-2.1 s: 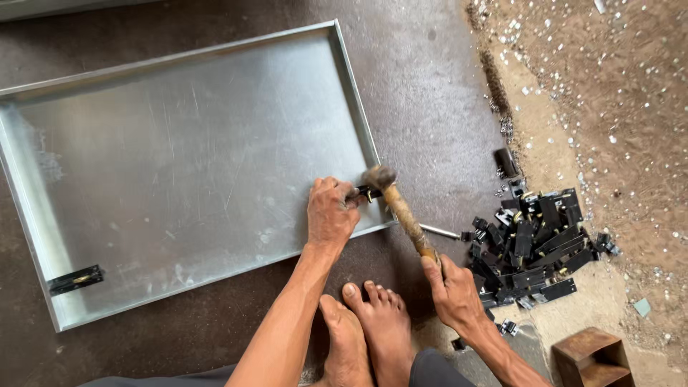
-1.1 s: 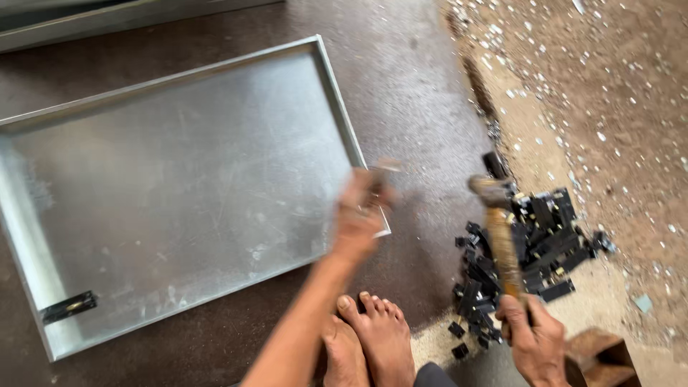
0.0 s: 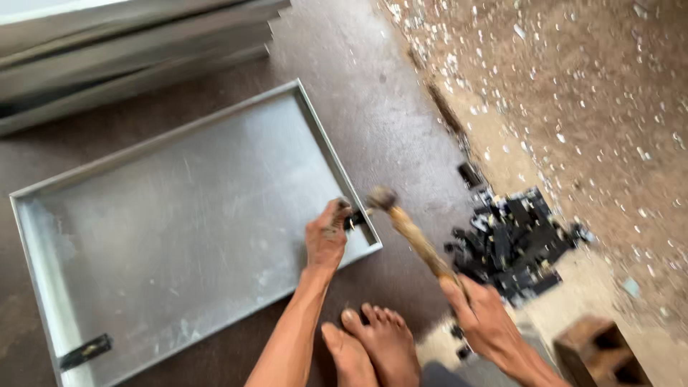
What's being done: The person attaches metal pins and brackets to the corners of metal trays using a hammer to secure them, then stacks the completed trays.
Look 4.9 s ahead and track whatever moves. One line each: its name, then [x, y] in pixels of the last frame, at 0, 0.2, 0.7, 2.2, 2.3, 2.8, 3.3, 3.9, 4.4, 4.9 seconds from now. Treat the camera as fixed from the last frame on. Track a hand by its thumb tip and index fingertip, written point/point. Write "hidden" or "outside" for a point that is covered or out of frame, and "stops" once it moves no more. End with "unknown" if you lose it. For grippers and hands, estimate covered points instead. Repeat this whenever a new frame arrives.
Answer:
wooden-handled hammer: [417, 239] [447, 259] [468, 281] [415, 246] [398, 238] [427, 240] [449, 254] stops
shallow metal tray with two latches: [193, 239] [193, 239] [193, 239] [193, 239] [193, 239] [193, 239] [193, 239] [180, 221] [180, 223] [172, 217]
black latch with brass pin: [355, 219] [355, 219] [355, 219] [355, 219] [355, 219] [355, 219] [336, 219] [334, 218] [334, 207] [327, 165]
thin steel punch: [342, 209] [378, 216] [413, 313] stops
short thick dark steel cylinder: [470, 174] [470, 174] [468, 173] [343, 210] [340, 208] [331, 195] [443, 311] [443, 311] [443, 311] hidden
left hand: [349, 207]/[350, 202] [367, 224]/[369, 219] [454, 176]/[460, 171] [327, 209]/[339, 197] [328, 210]/[337, 196] [332, 211]/[337, 195] [344, 228]/[334, 214] [329, 268]/[309, 248] [325, 259]/[309, 253] [316, 236]/[295, 232]
right hand: [451, 286]/[459, 310] [477, 303]/[488, 325] [488, 319]/[488, 320] [336, 335]/[340, 311] [336, 335]/[340, 311] [332, 333]/[337, 313] [332, 335]/[340, 315] [445, 206]/[454, 201] [453, 184]/[459, 178] [345, 227]/[351, 212]

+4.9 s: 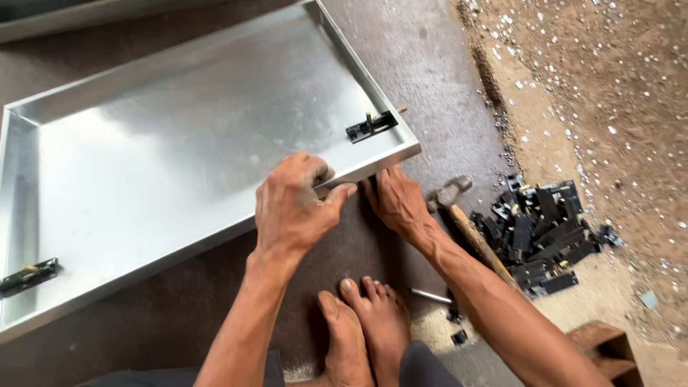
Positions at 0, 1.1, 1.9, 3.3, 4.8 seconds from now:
wooden-handled hammer: [475, 239] [426, 227] [428, 229] [416, 229] [449, 220]
shallow metal tray with two latches: [199, 159] [203, 168] [204, 176] [208, 174] [217, 169]
black latch with brass pin: [371, 127] [377, 175] stops
left hand: [350, 201]/[329, 194] [359, 227]/[353, 225] [360, 232]/[356, 227] [362, 169]/[346, 166] [347, 196]/[337, 210]
right hand: [373, 196]/[382, 181] [444, 280]/[442, 292] [447, 280]/[448, 302] [443, 272]/[445, 299] [378, 238]/[377, 213]

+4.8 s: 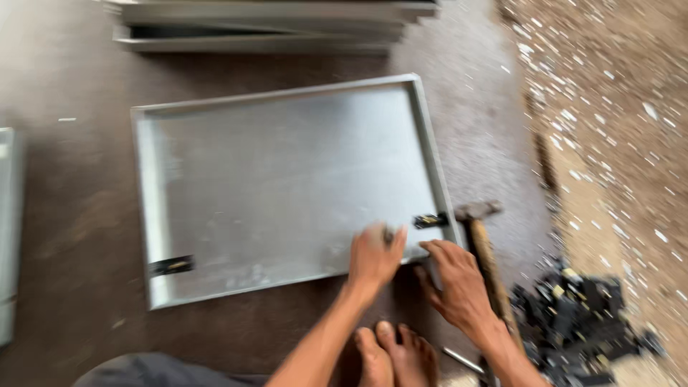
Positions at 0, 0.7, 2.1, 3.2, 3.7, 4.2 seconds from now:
shallow metal tray with two latches: [290, 188] outside outside hidden hidden hidden
shallow metal tray: hidden outside outside [263, 223] [270, 224] [270, 224]
black latch with brass pin: hidden hidden hidden hidden [427, 218] [368, 171]
left hand: [405, 231]/[391, 243] outside [103, 236]/[108, 208] [312, 326]/[294, 314] [419, 235]/[415, 223] [361, 182]/[362, 166]
right hand: [427, 275]/[429, 252] outside/[142, 381] [306, 77]/[279, 47] [546, 300]/[570, 291] [514, 227]/[514, 218] [540, 174]/[546, 177]

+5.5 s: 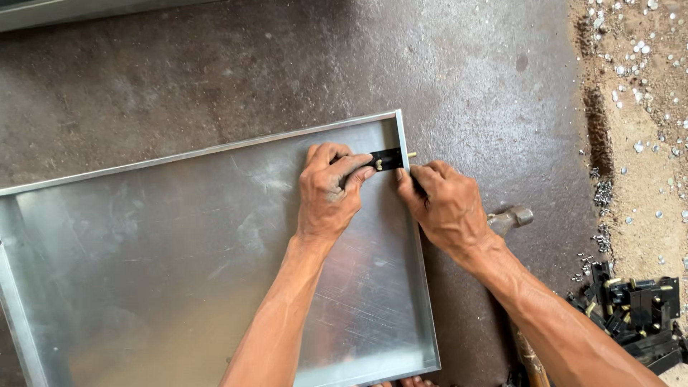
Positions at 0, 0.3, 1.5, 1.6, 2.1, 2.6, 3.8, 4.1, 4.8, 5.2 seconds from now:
wooden-handled hammer: [514, 306] [514, 306] [435, 196] [452, 190] [554, 238] [515, 240] [546, 222] [550, 261] [515, 288] [616, 225]
black latch with brass pin: [384, 160] [387, 166] [380, 185] [382, 185] [414, 188] stops
thin steel punch: hidden hidden hidden hidden hidden [390, 133] [443, 176] [598, 189] stops
left hand: [370, 171]/[368, 156] [373, 172]/[371, 158] [367, 178]/[367, 173] [364, 177]/[367, 168] outside [403, 141]/[410, 124] [415, 197]/[429, 186] outside [399, 136]/[410, 109] [393, 134]/[403, 111]
right hand: [399, 176]/[409, 169] [451, 225]/[462, 206] [463, 254]/[469, 277] [479, 257]/[480, 280] [562, 298]/[552, 326] [535, 304]/[530, 328] [563, 287]/[566, 314] [570, 312]/[571, 330] [533, 339]/[531, 365] [601, 313]/[568, 331]

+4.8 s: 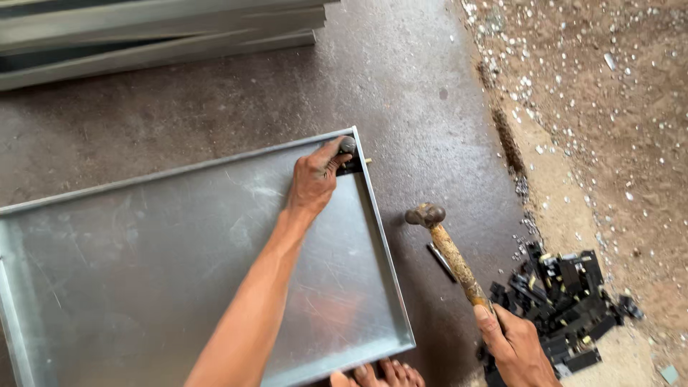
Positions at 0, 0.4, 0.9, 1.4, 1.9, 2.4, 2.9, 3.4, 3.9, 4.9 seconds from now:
wooden-handled hammer: [454, 261] [476, 178] [585, 164] [469, 246] [480, 287] [480, 287] [480, 287] [477, 269] [406, 214] [397, 213]
shallow metal tray: [204, 282] [204, 282] [204, 282] [204, 282] [204, 282] [198, 298] [120, 320] [205, 292] [204, 279] [215, 269]
black latch with brass pin: [349, 166] [349, 166] [349, 166] [352, 165] [354, 164] [332, 172] [276, 263] [328, 172] [331, 160] [332, 155]
short thick dark steel cylinder: [346, 146] [352, 154] [355, 159] [386, 203] [532, 210] stops
left hand: [345, 157]/[349, 136] [342, 158]/[346, 140] [345, 162]/[346, 145] [357, 183]/[361, 165] [338, 181]/[329, 168] outside/[274, 384] [220, 373]/[203, 379] [316, 370]/[299, 373] [327, 148]/[304, 118] [333, 163]/[310, 140]
right hand: [482, 307]/[489, 335] [504, 255]/[491, 279] [528, 228]/[501, 234] [491, 291]/[500, 292] [528, 218]/[530, 217] [461, 255]/[461, 242] [390, 234]/[402, 210] [490, 302]/[514, 288] [435, 274]/[435, 281] [418, 261]/[425, 280]

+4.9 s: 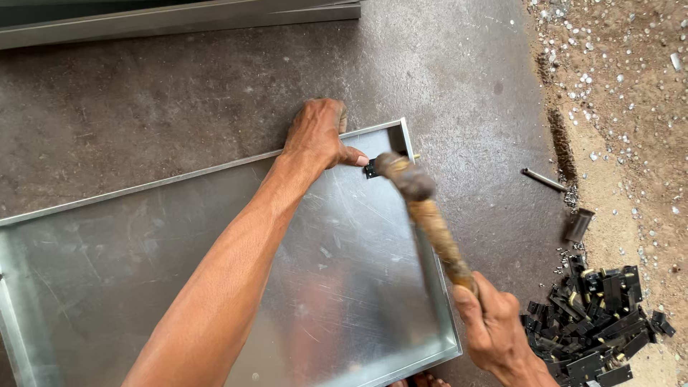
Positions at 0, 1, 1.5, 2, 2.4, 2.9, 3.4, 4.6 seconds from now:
wooden-handled hammer: [432, 226] [470, 219] [484, 217] [430, 242] [488, 263] [503, 308] stops
shallow metal tray: [231, 285] [230, 287] [230, 289] [234, 278] [217, 272] [267, 267] hidden [156, 267]
black latch with brass pin: [382, 167] [384, 161] [386, 164] [383, 162] [374, 156] [412, 144] hidden hidden
left hand: [364, 165]/[340, 136] [366, 166]/[341, 120] [364, 163]/[340, 112] [361, 163]/[334, 109] [371, 153]/[349, 127] outside unknown
right hand: [460, 286]/[462, 304] [469, 284]/[463, 301] [478, 282]/[472, 294] [458, 310]/[451, 290] [504, 312]/[504, 312] [477, 324]/[486, 308] outside/[668, 371] [564, 308]/[572, 300]

